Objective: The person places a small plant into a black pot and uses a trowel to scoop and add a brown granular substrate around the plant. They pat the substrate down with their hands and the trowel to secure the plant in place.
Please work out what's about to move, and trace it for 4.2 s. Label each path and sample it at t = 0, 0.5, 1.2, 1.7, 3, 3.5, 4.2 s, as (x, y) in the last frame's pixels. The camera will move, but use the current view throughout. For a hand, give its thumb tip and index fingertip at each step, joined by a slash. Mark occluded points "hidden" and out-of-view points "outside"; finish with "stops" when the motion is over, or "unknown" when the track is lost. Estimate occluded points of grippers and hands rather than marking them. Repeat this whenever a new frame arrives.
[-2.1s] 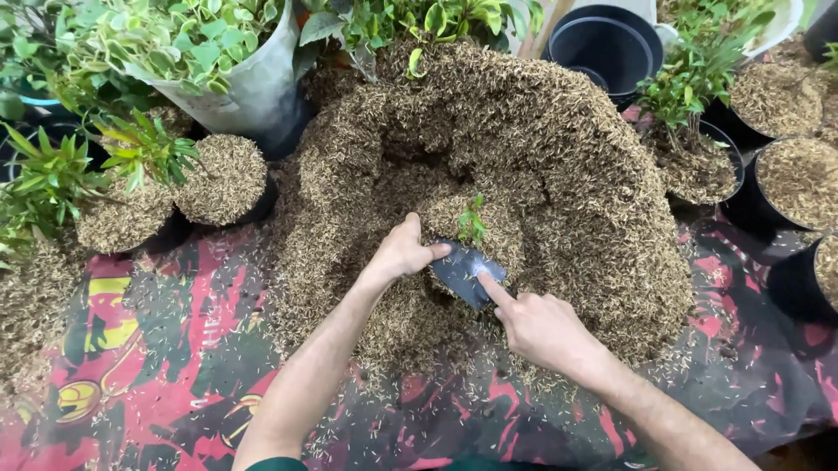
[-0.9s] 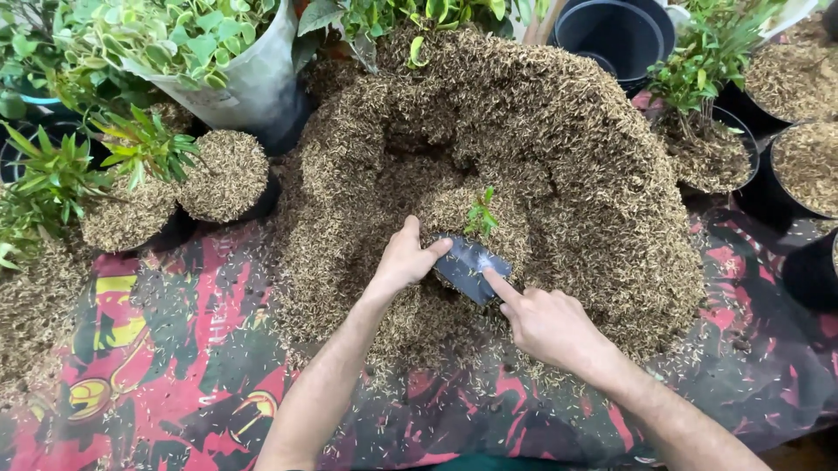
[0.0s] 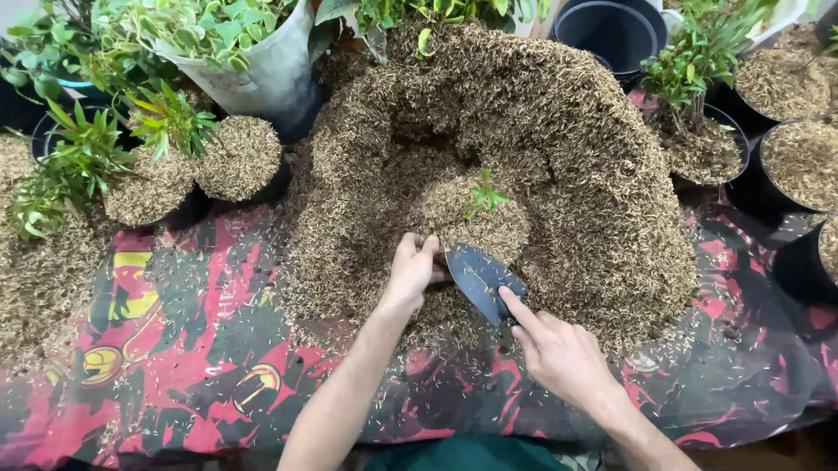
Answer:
black garden trowel: (495, 292) (477, 254) (479, 252) (485, 263) stops
left hand: (431, 241)/(436, 248) (444, 220)/(419, 222) (433, 219)/(422, 222) (443, 230)/(428, 234) (440, 229)/(426, 230) (439, 230)/(428, 230) (437, 200)/(427, 205)
right hand: (516, 332)/(505, 287) (501, 286)/(481, 250) (502, 287)/(483, 249) (507, 295)/(488, 263) (507, 296)/(487, 263) (508, 294)/(487, 260) (508, 303)/(485, 267)

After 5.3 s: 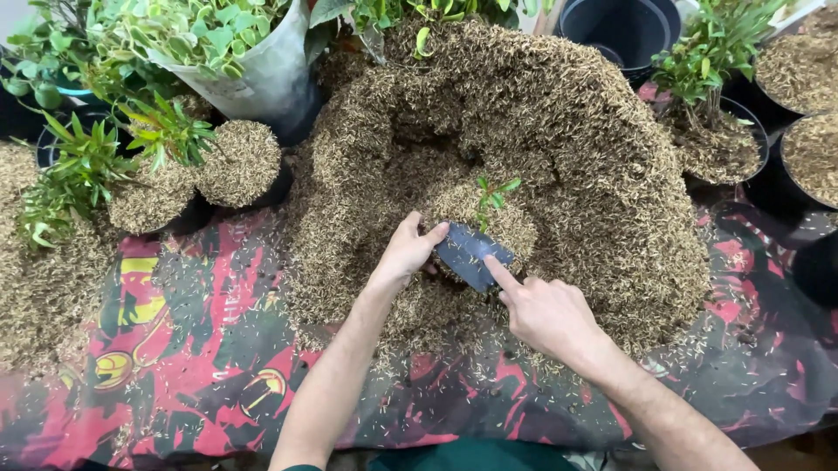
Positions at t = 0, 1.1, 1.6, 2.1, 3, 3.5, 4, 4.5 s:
black garden trowel: (483, 264) (488, 274) (492, 284) (495, 289) (481, 263) (482, 275) (482, 272) (496, 299)
left hand: (447, 227)/(432, 227) (447, 243)/(432, 235) (432, 219)/(432, 229) (434, 260)/(445, 269) (448, 228)/(431, 225) (446, 237)/(428, 230) (443, 237)/(432, 235) (438, 213)/(424, 229)
right hand: (507, 296)/(487, 260) (512, 310)/(492, 272) (521, 325)/(502, 284) (522, 327)/(506, 281) (499, 298)/(490, 272) (504, 308)/(485, 269) (503, 308)/(484, 271) (520, 343)/(505, 295)

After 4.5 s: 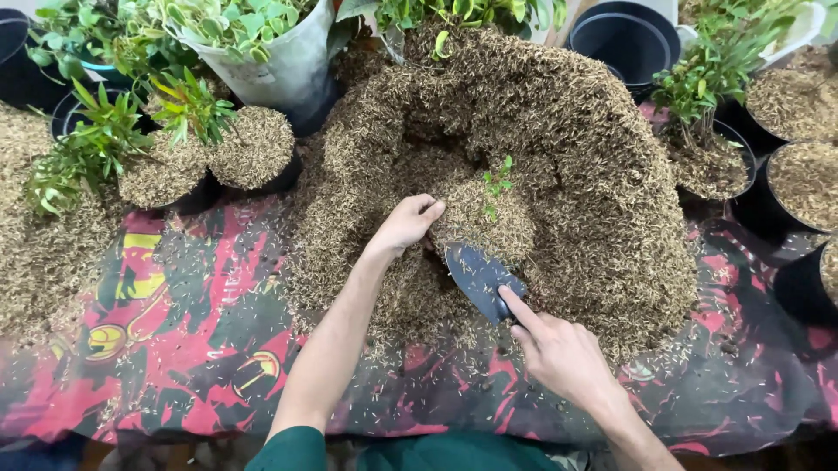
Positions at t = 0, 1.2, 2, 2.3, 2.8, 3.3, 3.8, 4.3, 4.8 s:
black garden trowel: (495, 289) (480, 255) (479, 267) (480, 266) (493, 293) (482, 263) (479, 254) (483, 265) (484, 270)
left hand: (444, 205)/(430, 219) (446, 222)/(437, 227) (444, 233)/(436, 234) (444, 234)/(437, 235) (434, 219)/(435, 234) (424, 242)/(435, 250) (445, 224)/(433, 228) (448, 230)/(435, 231) (444, 235)/(432, 232)
right hand: (516, 332)/(504, 286) (496, 290)/(483, 259) (499, 301)/(483, 267) (498, 302)/(481, 267) (516, 338)/(505, 293) (506, 296)/(488, 263) (497, 288)/(482, 255) (505, 299)/(491, 265) (506, 301)/(488, 267)

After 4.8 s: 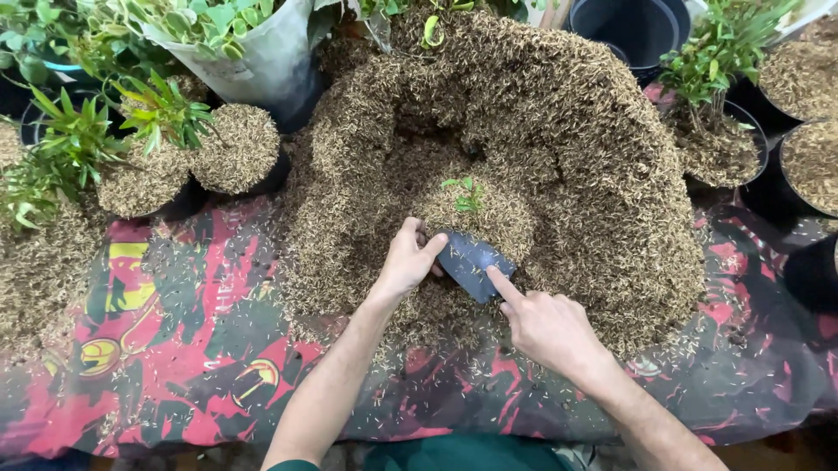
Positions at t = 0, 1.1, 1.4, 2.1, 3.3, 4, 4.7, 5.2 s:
black garden trowel: (484, 273) (483, 275) (478, 253) (486, 278) (393, 308) (399, 245) (400, 234) (402, 229)
left hand: (442, 237)/(429, 233) (423, 236)/(433, 246) (442, 226)/(433, 229) (447, 240)/(432, 235) (409, 308)/(418, 303) (387, 263)/(395, 275) (408, 252)/(405, 269) (412, 235)/(416, 264)
right hand: (508, 307)/(489, 270) (498, 294)/(482, 258) (494, 292)/(480, 256) (504, 309)/(490, 271) (423, 360)/(420, 299) (529, 266)/(536, 240) (527, 261)/(534, 234) (520, 253)/(529, 229)

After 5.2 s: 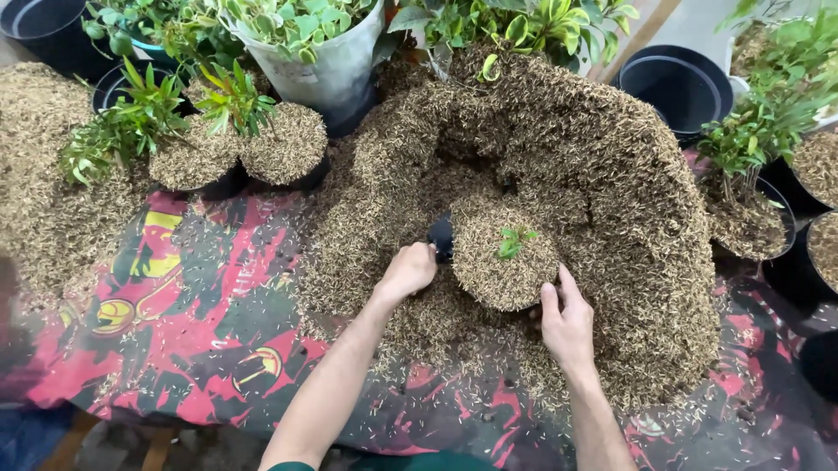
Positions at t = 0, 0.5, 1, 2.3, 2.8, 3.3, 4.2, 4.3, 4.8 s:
black garden trowel: (439, 243) (435, 249) (433, 258) (421, 282) stops
black pot with small seedling: (505, 260) (505, 260) (505, 260) (512, 259) (456, 260) (306, 247) (170, 237) (170, 233) (162, 232)
left hand: (436, 253)/(434, 283) (445, 281)/(424, 273) (430, 294)/(418, 288) (462, 265)/(458, 257) (404, 278)/(397, 271) (248, 282)/(258, 281) (139, 282)/(148, 281) (138, 275)/(149, 277) (131, 269)/(148, 274)
right hand: (541, 288)/(552, 267) (551, 284)/(560, 268) (550, 284)/(558, 268) (556, 285)/(558, 264) (510, 280)/(513, 254) (435, 289)/(430, 257) (491, 291)/(482, 269) (492, 291)/(483, 268) (498, 291)/(489, 270)

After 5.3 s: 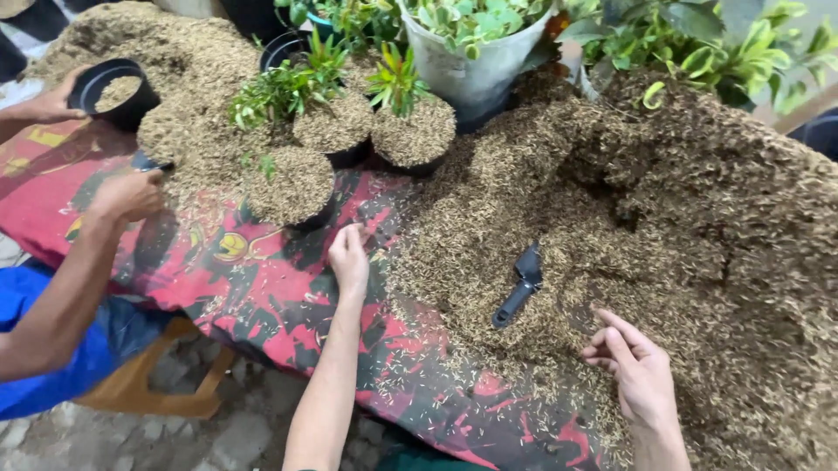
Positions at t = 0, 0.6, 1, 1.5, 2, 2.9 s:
left hand: (351, 230)/(364, 226) (462, 187)/(474, 178) (510, 200)/(516, 184) (596, 267)/(599, 247) (601, 296)/(603, 281) (590, 307)/(594, 293)
right hand: (607, 335)/(602, 310) (635, 342)/(628, 321) (638, 349)/(631, 327) (720, 374)/(714, 349) outside outside

